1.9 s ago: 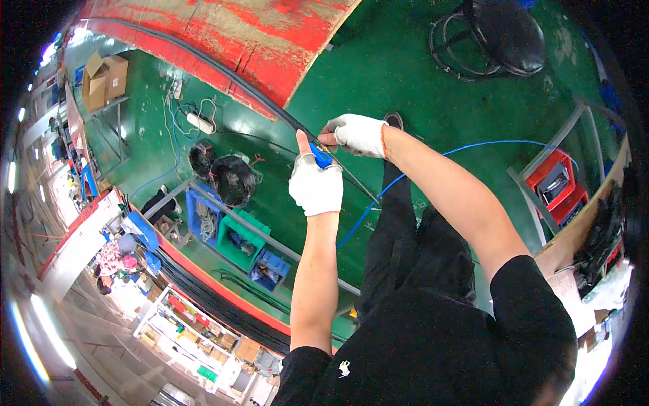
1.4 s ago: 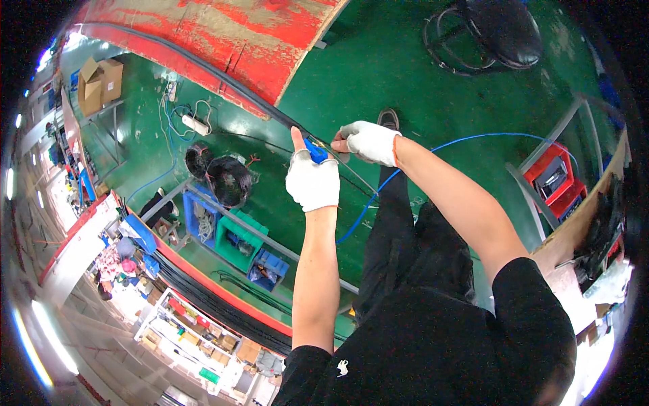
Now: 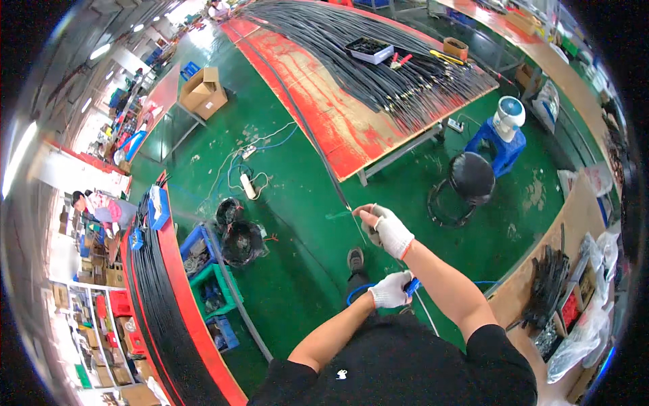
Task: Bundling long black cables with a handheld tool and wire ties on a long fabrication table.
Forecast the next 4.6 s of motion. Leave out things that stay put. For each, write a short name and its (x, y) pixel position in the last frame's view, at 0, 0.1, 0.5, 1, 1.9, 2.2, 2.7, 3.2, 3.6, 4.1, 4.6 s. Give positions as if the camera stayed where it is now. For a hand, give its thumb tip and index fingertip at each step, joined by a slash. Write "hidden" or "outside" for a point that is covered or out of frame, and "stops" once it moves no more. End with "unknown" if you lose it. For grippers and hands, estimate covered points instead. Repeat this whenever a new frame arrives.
blue air blow gun: (412, 286) (403, 281) (367, 255) (370, 200) (391, 168) (396, 176) (392, 174) (388, 179) (385, 177) (393, 171) (401, 173)
long black sleeved cable: (287, 93) (287, 91) (284, 89) (272, 68) (283, 59) (281, 61) (275, 61) (294, 60) (291, 55) (316, 20) hidden
thin steel pull wire: (420, 300) (410, 299) (372, 266) (376, 219) (400, 188) (402, 197) (398, 192) (398, 195) (398, 193) (402, 186) (419, 189)
left hand: (407, 298)/(417, 280) (399, 293)/(412, 278) (361, 264)/(374, 249) (369, 212)/(377, 198) (392, 178)/(395, 166) (398, 187)/(402, 176) (393, 183)/(397, 174) (388, 188)/(395, 175) (385, 186)/(392, 173) (393, 180)/(399, 168) (401, 181)/(406, 170)
right hand: (362, 211)/(356, 215) (369, 198)/(370, 195) (355, 204)/(355, 210) (386, 139)/(389, 147) (403, 136)/(403, 143) (403, 137)/(402, 144) (396, 135)/(396, 143) (395, 142)/(394, 149) (391, 133)/(393, 144) (385, 66)/(383, 75) (403, 113)/(407, 117)

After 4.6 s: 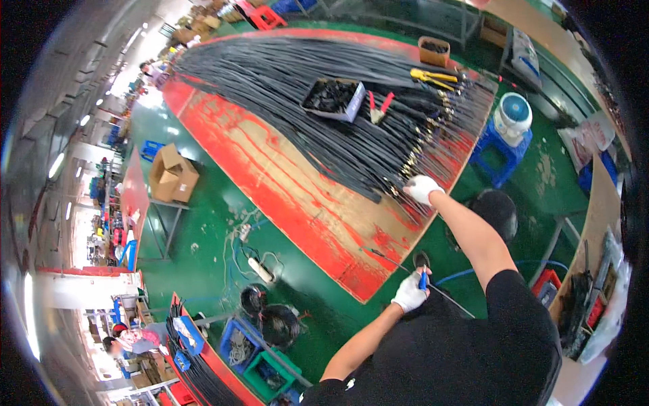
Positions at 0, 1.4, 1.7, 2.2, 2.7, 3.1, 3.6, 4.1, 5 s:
blue air blow gun: (423, 280) (431, 268) (431, 268) (359, 217) (359, 170) (358, 170) (354, 177) (327, 188) (355, 232)
thin steel pull wire: (445, 295) (445, 280) (446, 279) (457, 275) (473, 277) (482, 271) (485, 273) (479, 281) (467, 297)
long black cable sleeve: hidden hidden hidden hidden hidden hidden (282, 125) (260, 119) (246, 133)
left hand: (426, 291)/(428, 274) (433, 277)/(434, 259) (432, 275)/(430, 260) (361, 216)/(356, 217) (364, 169)/(348, 172) (364, 169)/(346, 173) (357, 174)/(350, 177) (329, 182)/(323, 178) (352, 224)/(351, 225)
right hand: (405, 190)/(410, 188) (374, 209)/(380, 213) (378, 248)/(376, 248) (390, 222)/(396, 217) (427, 238)/(436, 238) (436, 233)/(444, 232) (441, 231)/(449, 230) (433, 238)/(440, 236) (428, 255)/(430, 249)

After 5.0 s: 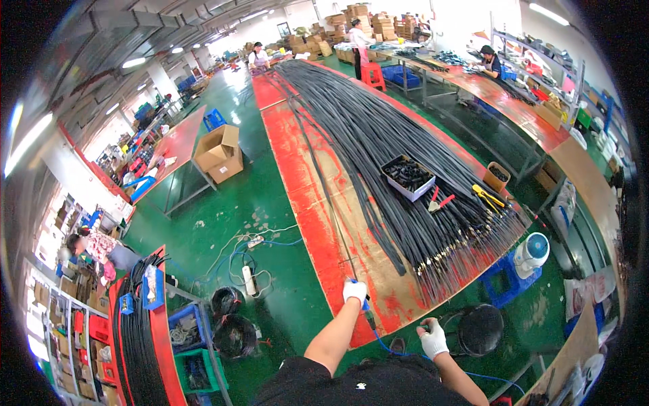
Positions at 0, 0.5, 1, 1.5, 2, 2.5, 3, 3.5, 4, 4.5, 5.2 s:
blue air blow gun: (359, 290) (355, 299) (345, 268) (348, 267) (356, 293) (363, 320) (360, 323) (361, 319) (359, 312) stops
thin steel pull wire: (439, 373) (435, 377) (436, 377) (446, 368) (421, 383) (421, 397) outside outside (424, 397) (421, 397) (416, 398)
long black cable sleeve: (315, 162) (290, 160) (296, 169) (295, 163) (288, 185) (290, 193) (320, 219) (335, 229) (332, 230) (330, 229) (335, 232)
left hand: (360, 282)/(358, 283) (355, 290)/(351, 291) (348, 264)/(336, 262) (350, 264)/(341, 265) (365, 307)/(354, 301) (379, 320)/(371, 309) (366, 322)/(361, 317) (364, 321)/(361, 308) (364, 318)/(362, 306) (361, 317)/(361, 305) (359, 321)/(366, 308)
right hand: (419, 328)/(422, 324) (419, 337)/(415, 332) (412, 339)/(412, 333) (427, 331)/(427, 329) (404, 345)/(403, 343) (406, 354)/(409, 355) (419, 376)/(418, 376) (390, 374)/(388, 372) (386, 348)/(383, 348) (382, 345)/(379, 344) (373, 338)/(370, 337)

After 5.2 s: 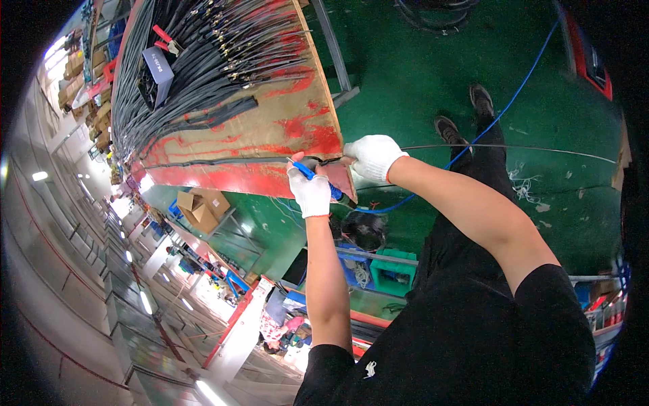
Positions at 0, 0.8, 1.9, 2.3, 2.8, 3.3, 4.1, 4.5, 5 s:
blue air blow gun: (305, 171) (317, 163) (343, 147) (347, 140) (362, 144) (371, 185) (394, 168) (393, 162) (387, 160)
thin steel pull wire: (502, 146) (497, 150) (494, 154) (525, 147) (485, 147) (486, 147) (481, 156) (483, 159) (485, 162)
long black cable sleeve: (215, 161) (217, 165) (219, 159) (194, 170) (195, 191) (204, 186) (227, 183) stops
left hand: (319, 168)/(302, 154) (328, 162)/(305, 155) (350, 151)/(329, 148) (349, 145)/(330, 143) (371, 151)/(346, 145) (378, 179)/(346, 175) (408, 173)/(361, 169) (406, 165)/(359, 168) (402, 162)/(355, 171)
right hand: (349, 161)/(352, 158) (347, 154)/(351, 144) (401, 148)/(412, 149) (524, 153)/(529, 155) (510, 157)/(516, 156) (520, 162)/(522, 161) (515, 169)/(523, 173) stops

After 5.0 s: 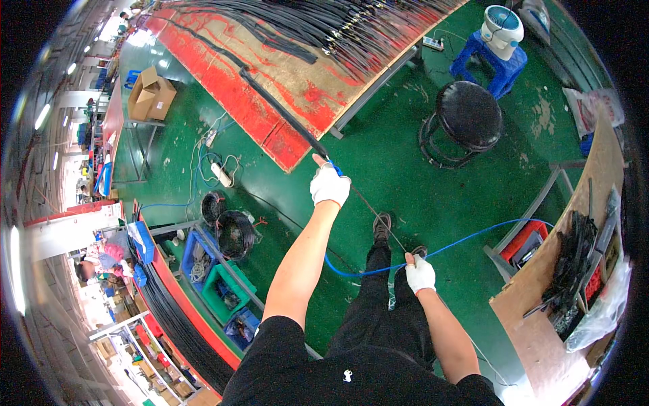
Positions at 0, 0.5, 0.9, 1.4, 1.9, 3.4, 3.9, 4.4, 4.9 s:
blue air blow gun: (337, 168) (328, 168) (313, 148) hidden hidden hidden hidden (317, 209) (319, 211)
thin steel pull wire: (391, 233) (384, 224) (374, 206) (405, 264) (408, 265) (413, 280) (413, 277) (415, 281) (414, 283)
long black cable sleeve: (244, 71) (232, 68) (217, 58) (224, 64) (232, 48) (252, 65) stops
left hand: (344, 178)/(311, 155) (329, 174)/(306, 148) (308, 152)/(292, 132) (312, 164)/(297, 146) (327, 173)/(313, 151) (341, 195)/(330, 174) stops
right hand: (408, 254)/(412, 263) (407, 251)/(410, 260) (400, 236)/(403, 245) (434, 298)/(434, 302) (455, 326)/(453, 329) (462, 348)/(461, 350) stops

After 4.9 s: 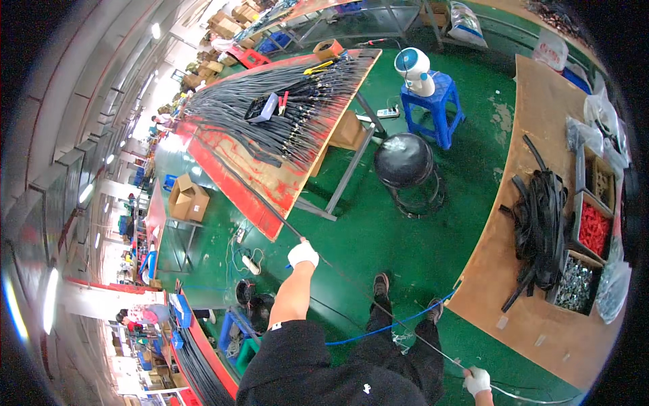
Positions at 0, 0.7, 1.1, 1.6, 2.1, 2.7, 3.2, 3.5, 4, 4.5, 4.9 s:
blue air blow gun: (294, 263) (299, 260) (300, 262) (293, 260) (294, 258) (305, 255) (305, 253) (305, 252) (309, 253) hidden hidden
thin steel pull wire: (391, 316) (390, 295) (394, 314) (391, 318) (365, 289) (354, 262) (357, 268) (351, 259) (340, 236) (328, 237) (331, 234)
long black cable sleeve: (235, 175) (240, 175) (242, 174) (239, 174) (240, 171) (227, 169) (219, 167) (210, 173) (211, 182) (207, 175) (214, 164)
left hand: (309, 249)/(300, 238) (317, 248)/(307, 235) (317, 247)/(307, 238) (310, 246)/(300, 235) (308, 243)/(298, 231) (318, 240)/(310, 228) (318, 236)/(311, 225) (315, 237)/(310, 227) (320, 239)/(311, 225) (311, 241)/(305, 229) (317, 240)/(309, 221)
right hand: (464, 372)/(466, 375) (452, 344)/(454, 349) (472, 377)/(474, 379) (463, 367)/(466, 370) (398, 320)/(404, 322) (379, 286)/(386, 290) (397, 289)/(405, 292) (386, 288)/(386, 296) (341, 240)/(347, 243) (319, 234)/(322, 231) (323, 230)/(323, 228)

